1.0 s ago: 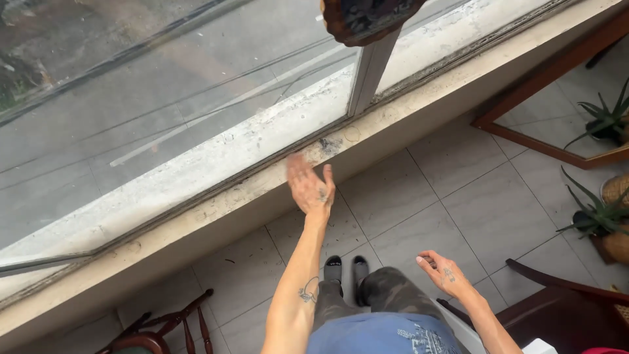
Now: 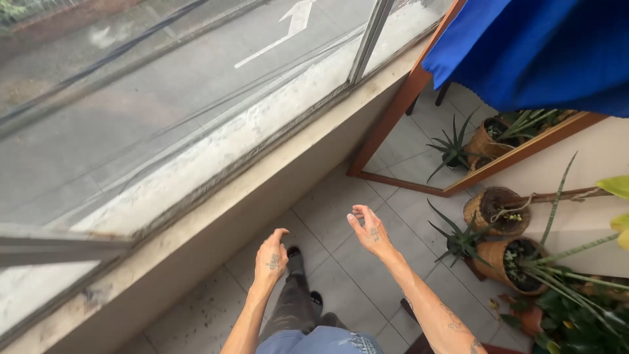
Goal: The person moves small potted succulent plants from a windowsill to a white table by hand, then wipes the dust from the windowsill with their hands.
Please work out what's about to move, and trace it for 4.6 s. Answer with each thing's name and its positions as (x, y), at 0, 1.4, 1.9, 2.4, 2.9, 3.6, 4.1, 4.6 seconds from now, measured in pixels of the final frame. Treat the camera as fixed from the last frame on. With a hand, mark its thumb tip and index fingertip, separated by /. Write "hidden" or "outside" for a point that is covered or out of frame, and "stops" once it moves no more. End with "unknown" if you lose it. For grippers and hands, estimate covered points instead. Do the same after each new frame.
left hand: (283, 249)/(291, 235) (389, 175)/(392, 177) (391, 177)/(396, 176) (389, 215)/(392, 210) (366, 239)/(369, 234) (257, 349)/(248, 336) outside outside
right hand: (349, 215)/(354, 210) (326, 145)/(317, 135) (363, 87)/(377, 74) (285, 205)/(267, 202) (290, 182)/(280, 159) (165, 306)/(163, 299) outside (280, 301)/(279, 298)

